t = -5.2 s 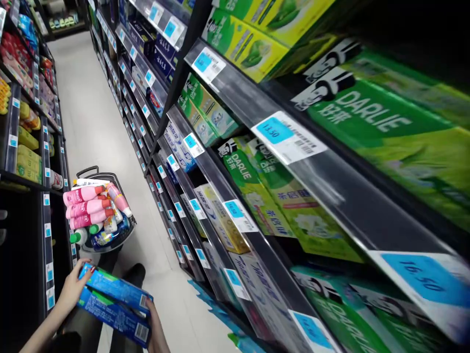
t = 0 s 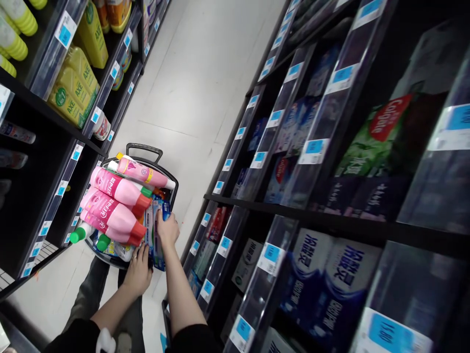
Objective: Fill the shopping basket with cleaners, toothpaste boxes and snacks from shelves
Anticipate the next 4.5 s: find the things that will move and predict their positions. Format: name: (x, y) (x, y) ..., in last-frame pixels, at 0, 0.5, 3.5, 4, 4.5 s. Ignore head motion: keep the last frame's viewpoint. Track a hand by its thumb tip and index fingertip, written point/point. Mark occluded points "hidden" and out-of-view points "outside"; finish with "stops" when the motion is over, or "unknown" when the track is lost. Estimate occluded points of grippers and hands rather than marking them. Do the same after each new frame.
right hand: (161, 211)/(165, 215) (159, 221)/(172, 212) outside unknown

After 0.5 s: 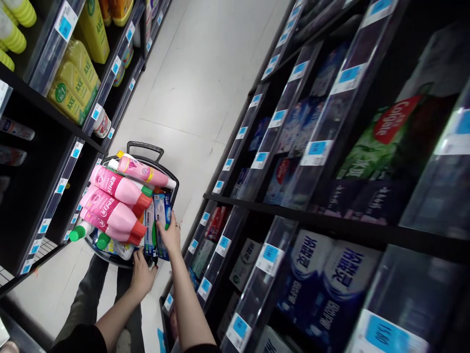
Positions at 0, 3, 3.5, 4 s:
right hand: (159, 220)/(172, 211) outside unknown

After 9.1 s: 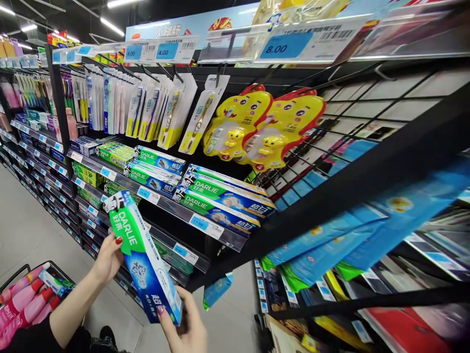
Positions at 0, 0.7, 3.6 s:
blue-green Darlie toothpaste box: (143, 257) (150, 280) (106, 277)
left hand: (123, 238)/(130, 233) (104, 276)/(104, 245) (102, 232)/(96, 229)
right hand: (162, 300)/(166, 289) (195, 309)/(201, 284) (124, 280)/(102, 290)

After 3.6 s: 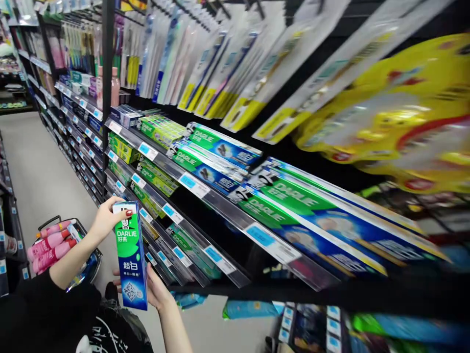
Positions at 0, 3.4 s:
blue-green Darlie toothpaste box: (130, 255) (87, 239)
right hand: (147, 263)/(123, 262) (88, 239)/(93, 233)

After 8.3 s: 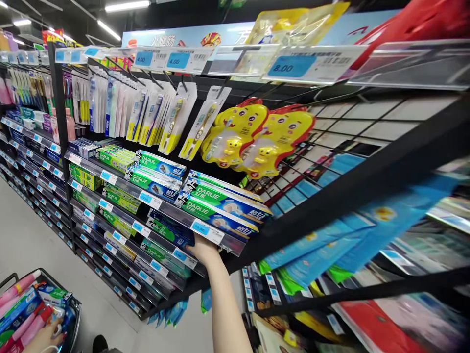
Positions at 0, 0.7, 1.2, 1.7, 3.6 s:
blue-green Darlie toothpaste box: (173, 230) (146, 272) (168, 299) (174, 303) (176, 300)
right hand: (189, 244)/(188, 229) (174, 288)/(171, 277) (210, 327)/(214, 298) (219, 336)/(221, 300) unknown

